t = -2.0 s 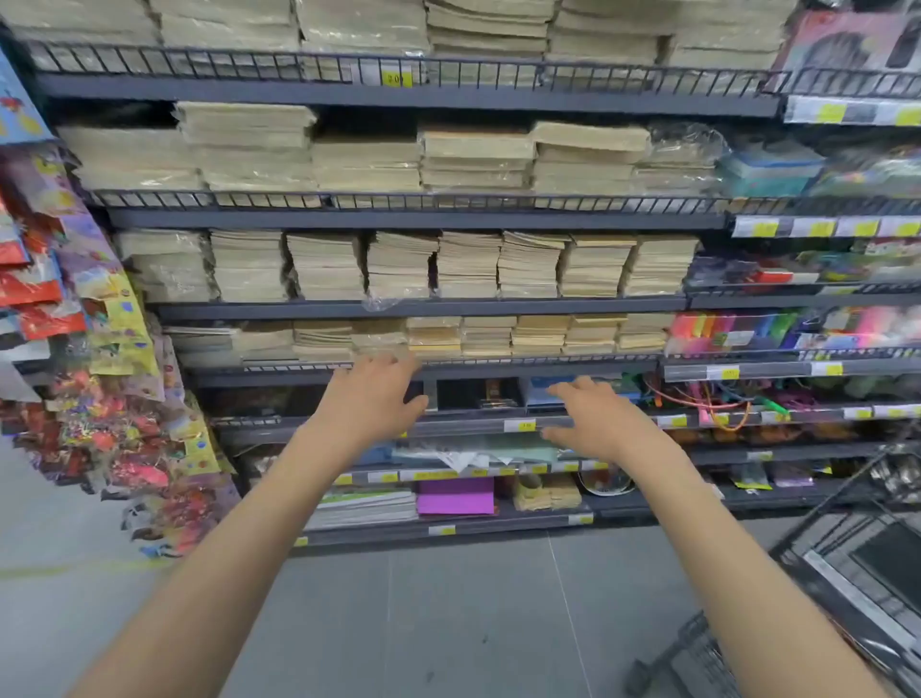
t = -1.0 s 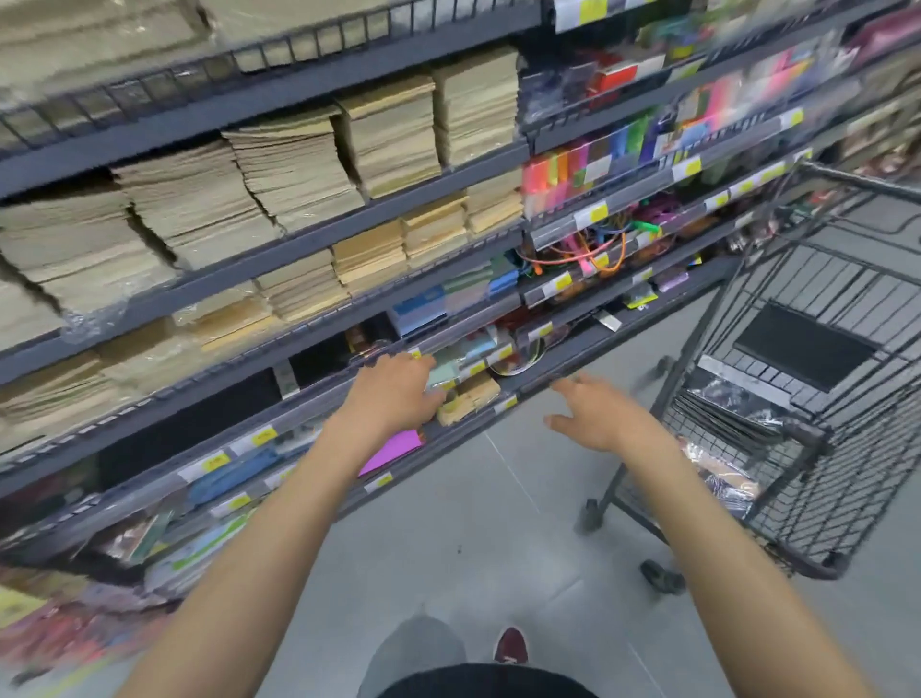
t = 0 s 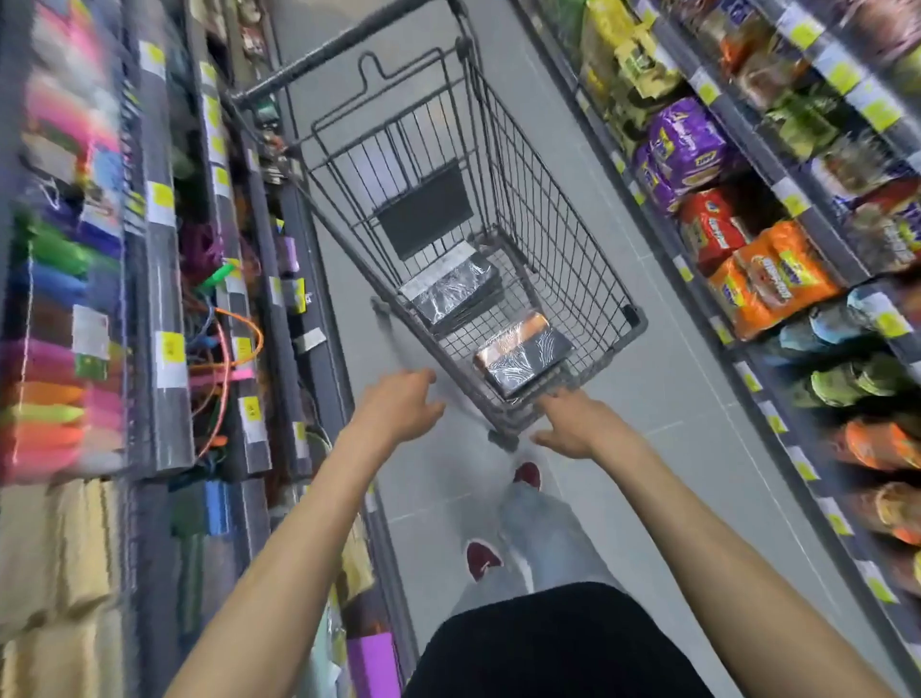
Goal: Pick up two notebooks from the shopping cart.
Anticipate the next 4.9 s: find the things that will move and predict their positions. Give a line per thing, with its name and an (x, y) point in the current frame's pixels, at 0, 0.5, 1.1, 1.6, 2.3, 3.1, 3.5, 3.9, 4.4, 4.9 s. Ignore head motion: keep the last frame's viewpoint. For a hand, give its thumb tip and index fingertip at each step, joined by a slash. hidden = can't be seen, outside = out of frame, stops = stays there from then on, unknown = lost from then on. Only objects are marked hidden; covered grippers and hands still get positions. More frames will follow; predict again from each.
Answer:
black notebook with white band: (448, 284) (448, 284) (448, 284) (448, 284) (451, 285) (450, 283) (468, 259) (472, 213) (586, 150) (812, 362)
black notebook with orange band: (522, 354) (522, 354) (522, 354) (522, 354) (527, 346) (524, 340) (525, 311) (540, 243) (638, 284) outside
left hand: (439, 400)/(431, 377) (452, 317)/(446, 309) (434, 270)/(434, 268) (416, 286)/(416, 271) (427, 298)/(405, 290) (424, 294)/(404, 289) (437, 261)/(431, 259) (420, 203)/(423, 219) (487, 153)/(520, 141) (689, 349)/(714, 316)
right hand: (530, 438)/(537, 405) (530, 365)/(540, 346) (499, 362)/(518, 363) (498, 378)/(522, 398) (499, 373)/(507, 399) (503, 371)/(518, 385) (520, 325)/(523, 337) (525, 284)/(538, 286) (582, 342)/(613, 352) outside

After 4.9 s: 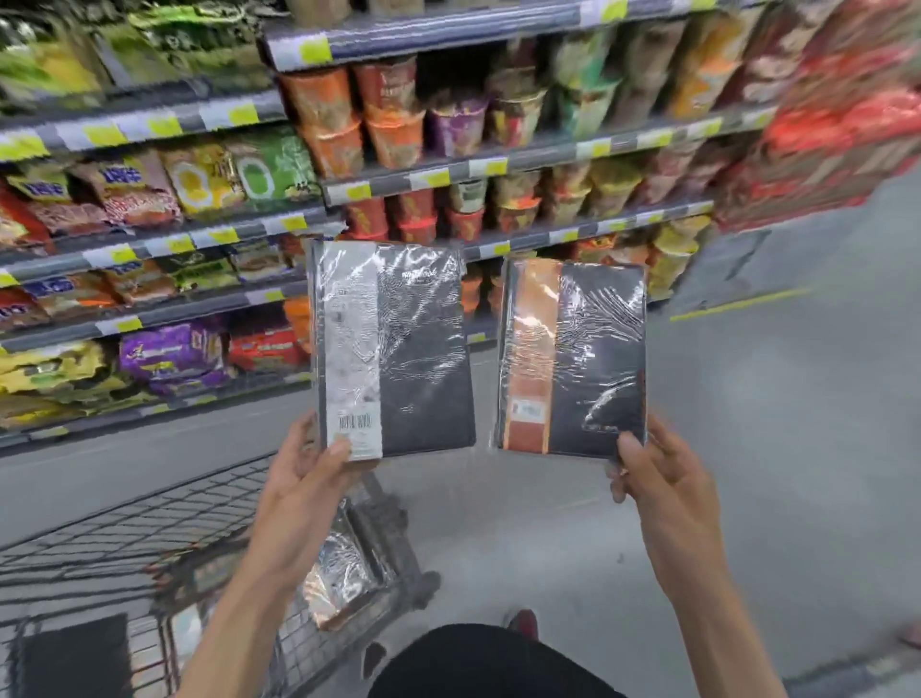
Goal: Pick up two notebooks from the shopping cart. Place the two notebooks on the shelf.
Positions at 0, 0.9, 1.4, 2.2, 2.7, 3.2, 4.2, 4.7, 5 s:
black notebook with white band: (393, 348) (807, 173) outside outside outside outside outside outside outside
black notebook with orange band: (573, 358) outside outside outside outside outside outside outside outside
left hand: (361, 439)/(339, 403) (718, 220)/(721, 198) outside outside outside outside outside outside outside
right hand: (618, 439)/(622, 405) outside outside outside outside outside outside outside outside

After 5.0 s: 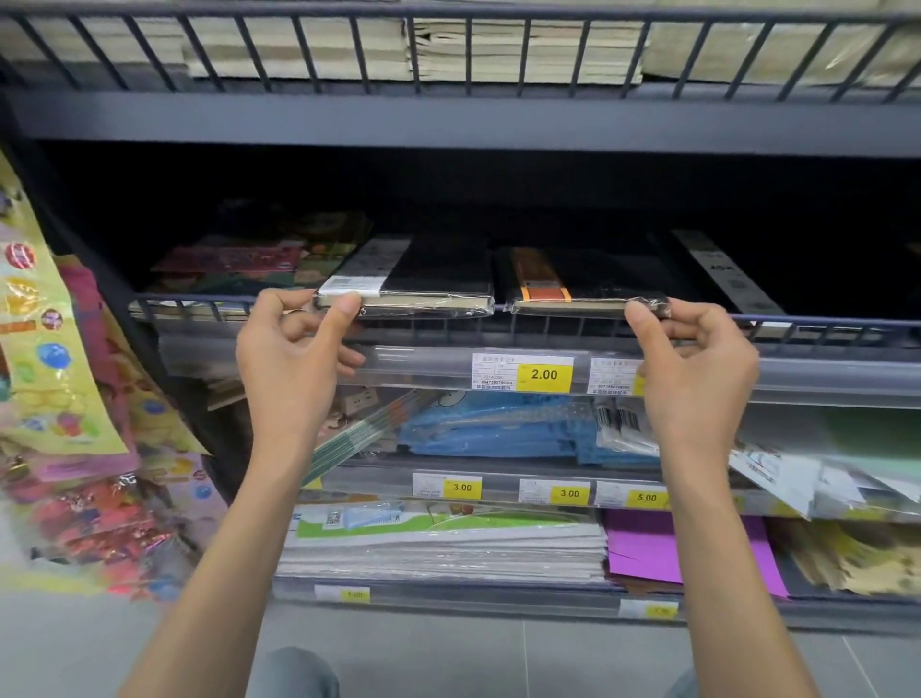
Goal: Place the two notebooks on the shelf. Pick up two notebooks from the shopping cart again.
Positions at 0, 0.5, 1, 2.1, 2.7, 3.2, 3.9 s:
black notebook with white band: (413, 273) (415, 266) (414, 267) (441, 213) stops
black notebook with orange band: (583, 279) (582, 277) (579, 278) (623, 260) stops
left hand: (348, 293)/(316, 298) (351, 285)/(322, 291) (343, 292)/(322, 297) (331, 333)/(331, 301) unknown
right hand: (640, 298)/(656, 306) (636, 294)/(651, 302) (635, 298)/(651, 308) (686, 339)/(702, 304) unknown

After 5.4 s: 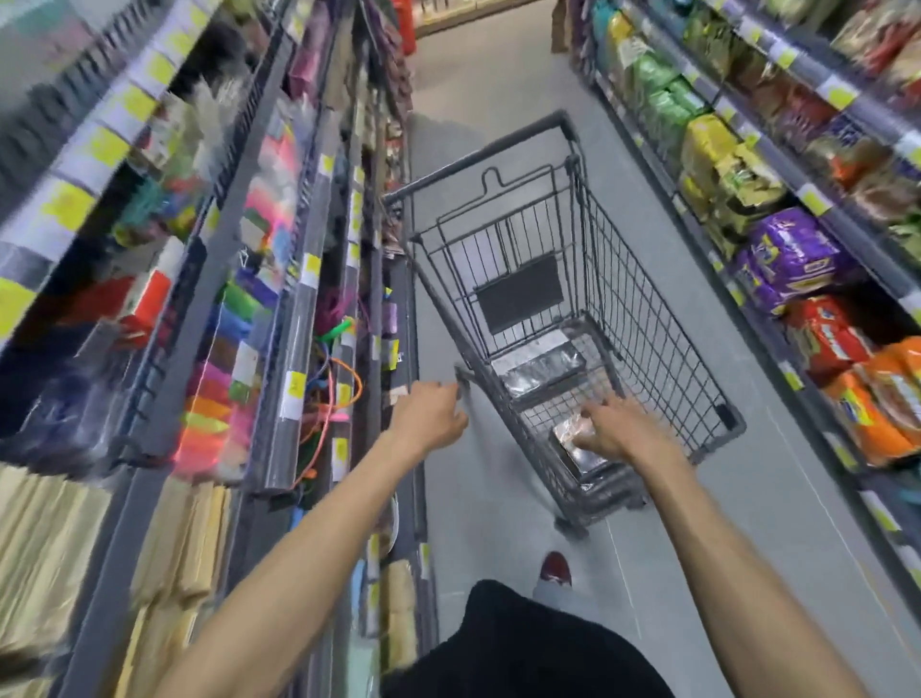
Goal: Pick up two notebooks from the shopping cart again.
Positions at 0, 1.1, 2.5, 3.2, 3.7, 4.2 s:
black notebook with white band: (537, 364) (537, 364) (538, 363) (552, 331) (556, 308) (621, 251)
black notebook with orange band: (583, 443) (583, 443) (605, 436) (588, 409) (617, 382) (674, 326)
left hand: (461, 412)/(453, 393) (507, 352)/(504, 349) (501, 361)/(495, 351) (525, 324)/(522, 320) (518, 284)/(519, 297) (550, 223)/(565, 244)
right hand: (569, 445)/(581, 414) (587, 437)/(598, 435) (582, 439)/(596, 466) (592, 415)/(595, 420) (607, 408)/(624, 407) (633, 337)/(665, 380)

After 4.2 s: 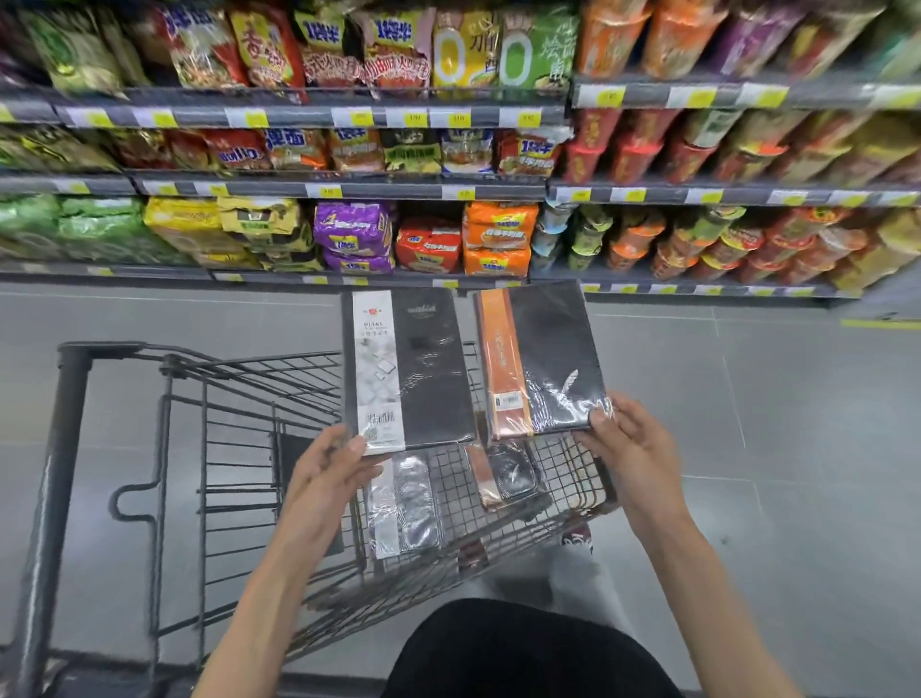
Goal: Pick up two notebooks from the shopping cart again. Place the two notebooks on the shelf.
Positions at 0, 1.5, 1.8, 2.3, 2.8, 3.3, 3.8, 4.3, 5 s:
black notebook with white band: (409, 368) outside outside outside outside outside outside outside outside
black notebook with orange band: (541, 358) outside outside outside outside outside outside outside outside
left hand: (367, 444)/(367, 429) outside outside outside outside outside outside outside outside
right hand: (594, 409)/(595, 391) outside outside outside outside outside outside outside outside

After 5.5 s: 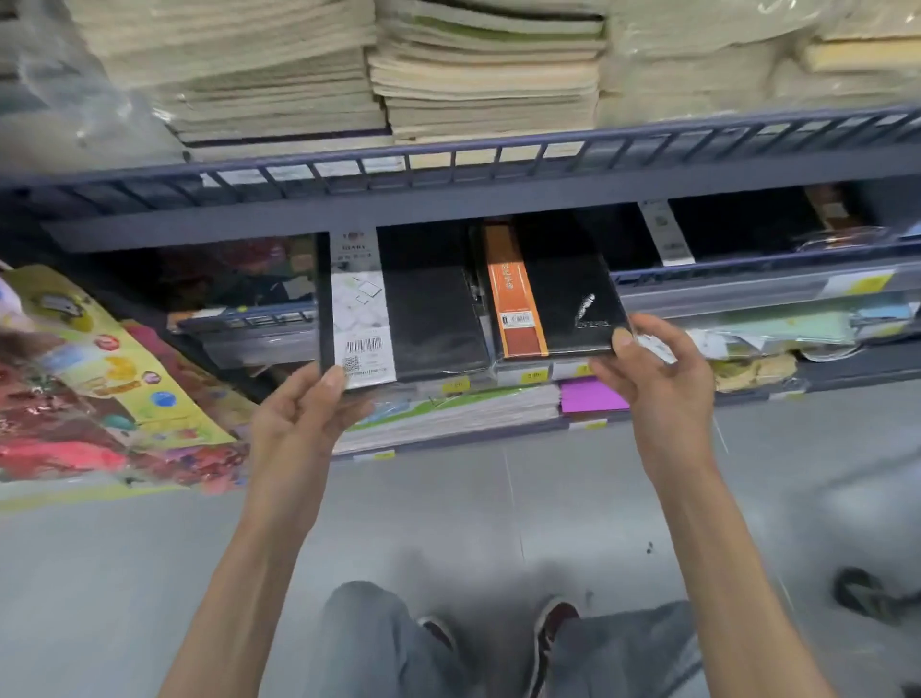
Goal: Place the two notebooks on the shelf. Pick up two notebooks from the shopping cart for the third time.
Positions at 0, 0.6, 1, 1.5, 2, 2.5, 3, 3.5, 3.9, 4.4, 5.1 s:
black notebook with white band: (403, 304) (399, 302) (411, 319) (409, 291) (407, 279) (408, 273) (407, 269) (406, 272) (409, 256) stops
black notebook with orange band: (554, 285) (555, 304) (551, 290) (544, 263) (541, 253) (542, 251) (543, 246) (540, 254) (572, 248) stops
left hand: (341, 377)/(355, 369) (351, 353)/(318, 320) (360, 345)/(330, 345) (367, 317)/(334, 313) (365, 304)/(334, 304) (368, 299)/(335, 298) (366, 293)/(335, 293) (363, 300)/(334, 296) (340, 312)/(334, 315) (363, 354)/(336, 319) (687, 177)/(620, 146)
right hand: (619, 334)/(629, 318) (598, 332)/(627, 314) (590, 310)/(616, 304) (583, 285)/(606, 275) (586, 271)/(600, 262) (586, 270)/(599, 264) (585, 266)/(599, 260) (584, 279)/(605, 264) (597, 301)/(603, 279) (605, 341)/(613, 296) outside

